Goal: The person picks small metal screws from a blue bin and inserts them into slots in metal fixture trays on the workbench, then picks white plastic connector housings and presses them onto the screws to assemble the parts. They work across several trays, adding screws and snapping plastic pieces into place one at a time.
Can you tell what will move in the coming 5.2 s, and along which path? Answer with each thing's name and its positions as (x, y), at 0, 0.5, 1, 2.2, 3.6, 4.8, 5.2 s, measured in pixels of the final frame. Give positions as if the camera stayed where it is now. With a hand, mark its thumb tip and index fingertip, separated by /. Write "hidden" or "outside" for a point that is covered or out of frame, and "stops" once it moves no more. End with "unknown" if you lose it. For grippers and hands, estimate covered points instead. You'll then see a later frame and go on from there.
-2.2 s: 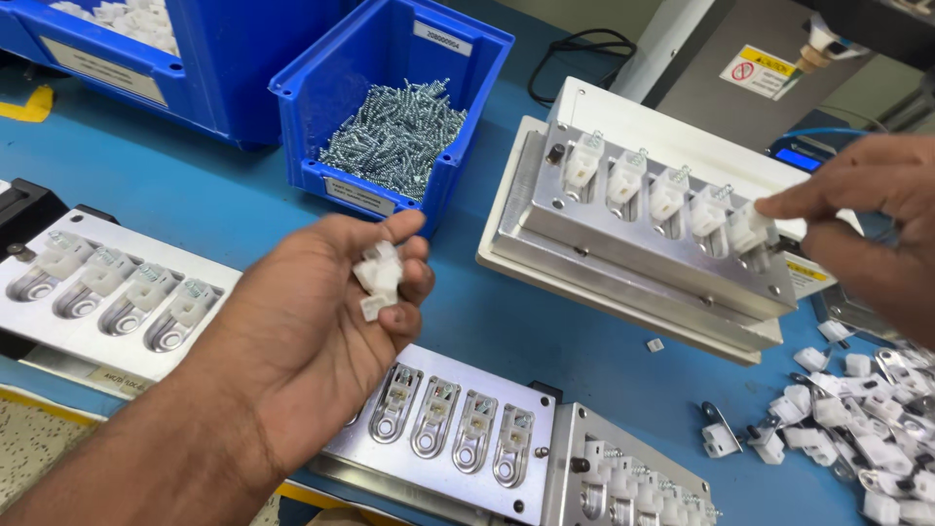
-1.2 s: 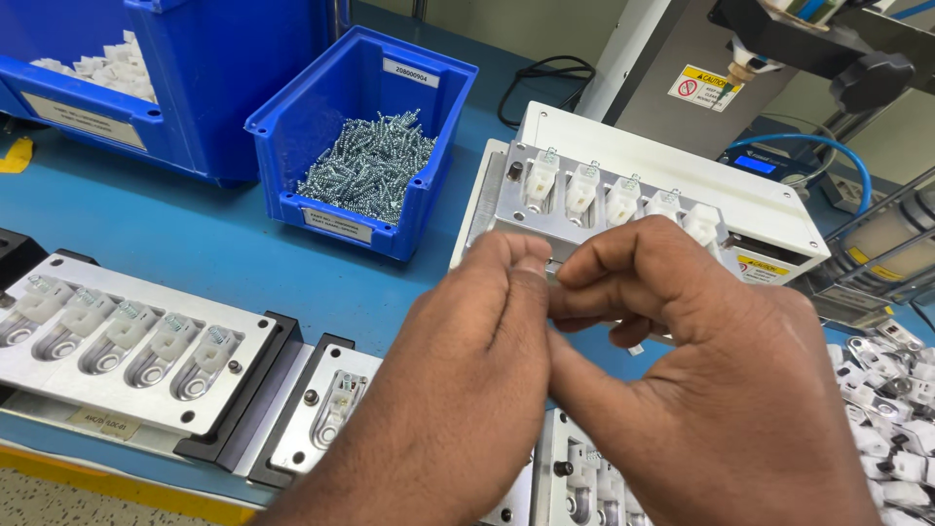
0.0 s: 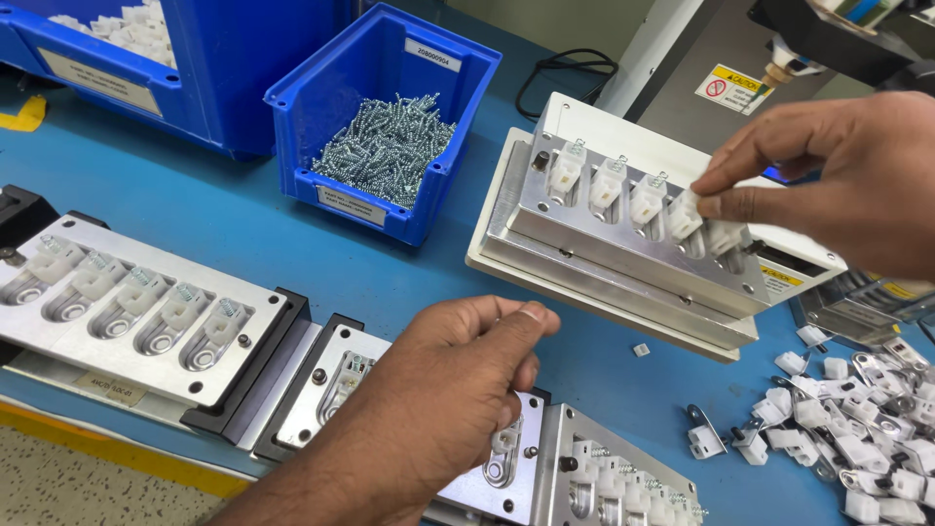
handful of white plastic caps: hidden (526, 348) (552, 361) (370, 277) (432, 254) (426, 314) (411, 318)
small white plastic cap: hidden (561, 288) hidden (655, 186) hidden hidden hidden
small white plastic cap: hidden hidden hidden hidden (493, 188) (617, 168) (619, 169)
small white plastic cap: hidden hidden hidden hidden hidden (487, 238) (467, 240)
left hand: (544, 320)/(545, 347) (535, 281)/(561, 254) (572, 274)/(610, 302) (373, 209)/(378, 221) (432, 157)/(461, 164) (467, 234)/(477, 236) (447, 237)/(457, 240)
right hand: (725, 209)/(713, 196) (675, 245)/(659, 210) (628, 304)/(616, 257) (691, 188)/(685, 178) (496, 218)/(494, 193) (646, 172)/(641, 155) (663, 168)/(639, 157)

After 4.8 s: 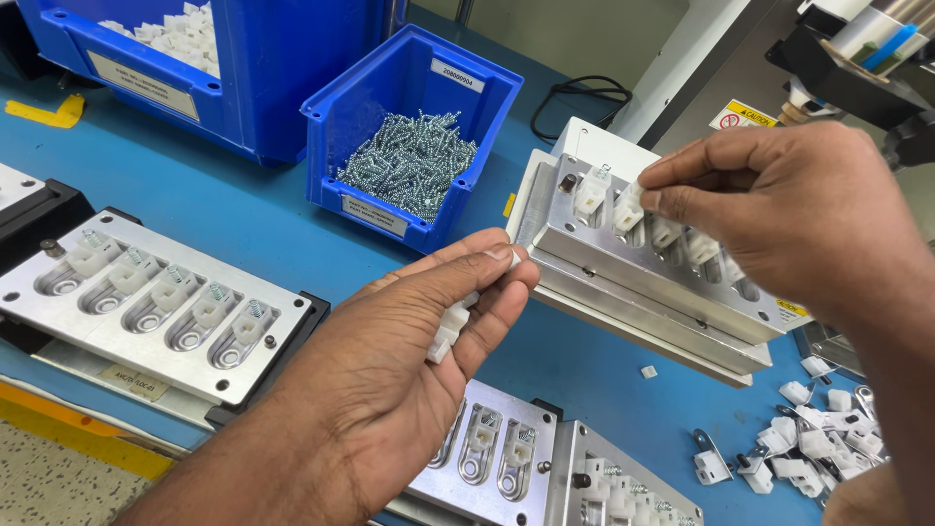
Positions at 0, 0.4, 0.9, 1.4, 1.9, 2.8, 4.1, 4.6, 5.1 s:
handful of white plastic caps: (450, 327) (435, 331) (435, 330) (463, 337) (451, 333) (449, 292) (545, 459) outside outside
small white plastic cap: (514, 257) (496, 257) (504, 243) (622, 174) (600, 177) hidden (592, 183) stops
small white plastic cap: hidden hidden hidden hidden hidden hidden (604, 392) (695, 511) (674, 522)
left hand: (497, 252)/(501, 254) (477, 254)/(481, 256) (481, 239)/(492, 239) (488, 248)/(513, 261) (468, 247)/(494, 256) (422, 201)/(478, 195) (596, 394)/(602, 392) outside/(658, 523) (676, 504)/(681, 518)
right hand: (665, 201)/(660, 185) (682, 198)/(659, 187) (586, 249)/(587, 205) (635, 190)/(643, 173) (617, 180)/(619, 164) (492, 276)/(491, 253) (604, 419)/(601, 393) outside/(711, 522) outside/(687, 522)

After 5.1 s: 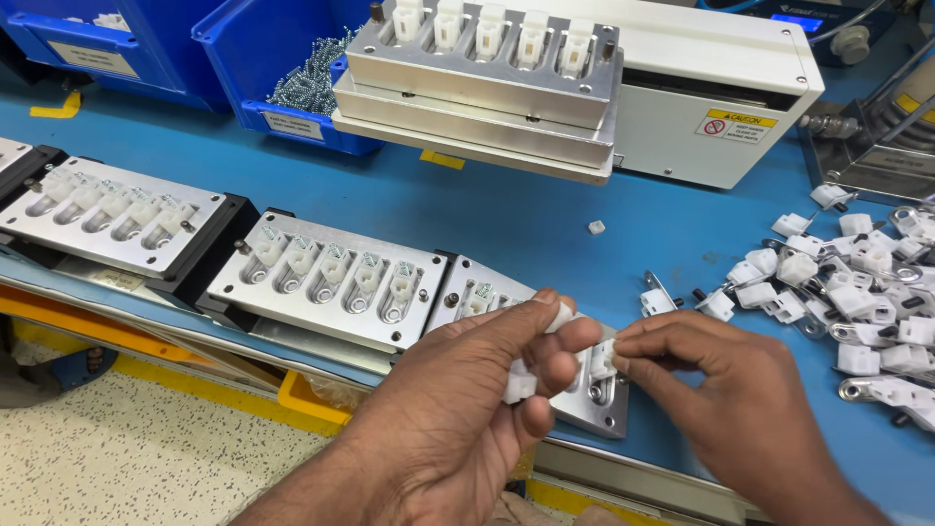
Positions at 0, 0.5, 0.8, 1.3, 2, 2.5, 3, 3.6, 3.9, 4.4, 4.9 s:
handful of white plastic caps: (519, 384) (550, 380) (543, 396) hidden hidden hidden hidden (484, 419) (469, 408) (463, 388) (475, 368)
small white plastic cap: (560, 314) (625, 325) (626, 351) (624, 351) (578, 327) (580, 346) stops
small white plastic cap: hidden hidden hidden hidden hidden (566, 304) (574, 373) (568, 319) (545, 321) (545, 321) (569, 350)
left hand: (542, 302)/(568, 323) (593, 311)/(604, 325) (593, 338)/(596, 350) (587, 360)/(581, 378) (501, 315)/(511, 327) (551, 303)/(538, 300) (549, 367)/(546, 376) (511, 381)/(525, 373) (492, 366)/(510, 363) (479, 337)/(498, 338) (485, 331)/(523, 309)
right hand: (632, 371)/(624, 351) (640, 367)/(620, 339) (621, 363)/(616, 350) (628, 377)/(633, 372) (602, 383)/(585, 349) (600, 378)/(575, 339) (558, 391)/(569, 369) (584, 342)/(575, 324) (562, 332)/(559, 311) (585, 365)/(556, 328) (524, 378)/(507, 355)

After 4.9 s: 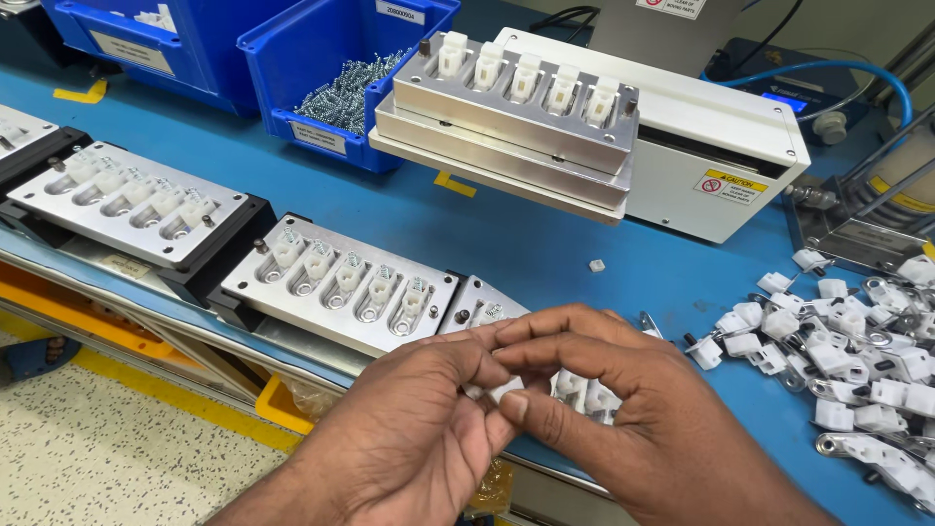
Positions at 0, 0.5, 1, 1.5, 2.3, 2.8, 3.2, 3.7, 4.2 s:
handful of white plastic caps: (476, 390) (499, 370) (474, 412) (439, 405) (417, 409) (404, 411) (378, 388) hidden hidden
small white plastic cap: (505, 390) (559, 344) (609, 300) (518, 334) (519, 333) hidden hidden hidden hidden
small white plastic cap: hidden hidden hidden (494, 354) (507, 374) (489, 315) (490, 316) hidden hidden
small white plastic cap: hidden hidden hidden hidden hidden hidden hidden (422, 325) (447, 306)
left hand: (490, 355)/(526, 337) (528, 324)/(539, 338) (512, 345)/(530, 354) (468, 344)/(484, 350) (478, 350)/(485, 370) (429, 346)/(442, 363) (401, 357)/(422, 320) (408, 348)/(439, 290) (403, 351)/(438, 313)
right hand: (527, 403)/(510, 380) (573, 380)/(574, 351) (602, 332)/(603, 313) (544, 347)/(537, 326) (523, 385)/(528, 366) (516, 326)/(509, 309) (525, 348)/(503, 318) (501, 346)/(496, 302) (450, 333)/(451, 324)

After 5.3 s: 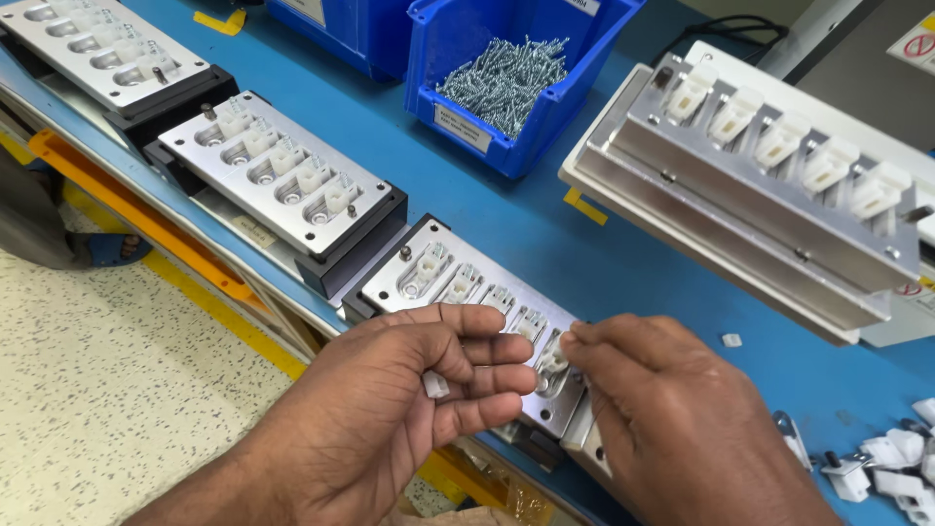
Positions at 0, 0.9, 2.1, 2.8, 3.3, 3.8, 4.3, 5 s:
small white plastic cap: (560, 345) hidden hidden hidden hidden hidden (536, 358) hidden
small white plastic cap: (435, 384) (542, 352) (546, 337) (514, 334) stops
handful of white plastic caps: hidden hidden hidden hidden hidden hidden (395, 210) (358, 181)
small white plastic cap: hidden hidden hidden hidden hidden hidden (473, 150) (538, 257)
left hand: (466, 346)/(493, 326) (518, 324)/(533, 357) (433, 179)/(442, 225) outside outside outside (425, 140)/(432, 180) (398, 122)/(435, 155)
right hand: (598, 393)/(577, 354) (573, 357)/(567, 347) (583, 389)/(554, 344) (499, 386)/(513, 344) (491, 389)/(521, 350) (489, 381)/(514, 342) (529, 236)/(535, 186) (542, 263)/(553, 258)

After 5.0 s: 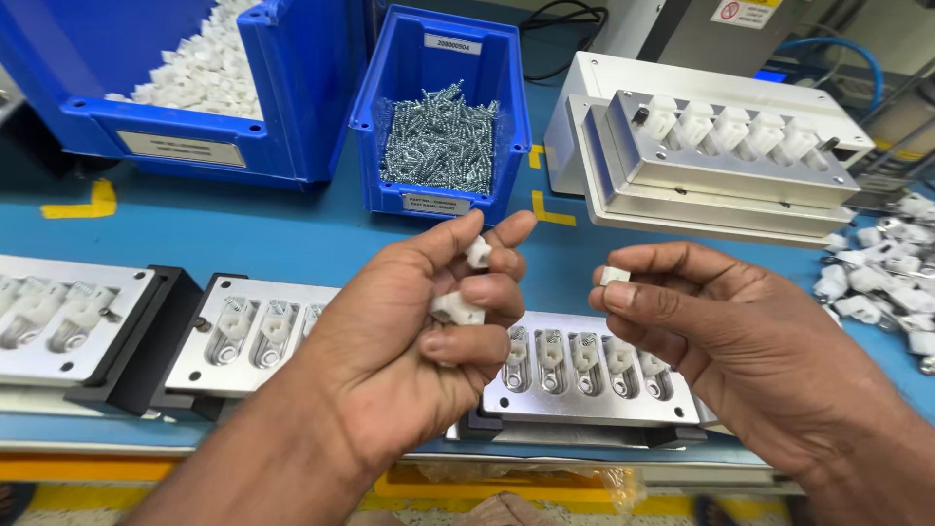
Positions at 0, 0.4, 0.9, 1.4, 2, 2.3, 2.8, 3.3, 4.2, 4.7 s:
handful of white plastic caps: (460, 297) hidden hidden hidden hidden hidden (493, 417) (398, 343) (425, 327) (454, 347)
small white plastic cap: (615, 278) (591, 321) (616, 352) (592, 338) hidden hidden hidden hidden hidden hidden
small white plastic cap: hidden hidden hidden hidden hidden (568, 312) (560, 396) (591, 329) (561, 323) hidden
small white plastic cap: hidden hidden hidden hidden hidden hidden hidden hidden (445, 299) (483, 316)
left hand: (474, 229)/(520, 242) (547, 323)/(559, 338) (576, 388)/(578, 421) (517, 379)/(545, 390) (521, 315)/(528, 284) (528, 307)/(553, 334) (536, 399)/(501, 425) (431, 289)/(436, 293) (418, 292)/(433, 301) (464, 311)/(478, 303)
right hand: (631, 282)/(620, 272) (610, 347)/(612, 329) (640, 392)/(640, 384) (629, 355)/(615, 338) (589, 337)/(575, 299) (592, 335)/(593, 309) (587, 423)/(587, 407) (609, 342)/(605, 333) (584, 328)/(560, 303) (489, 331)/(485, 311)

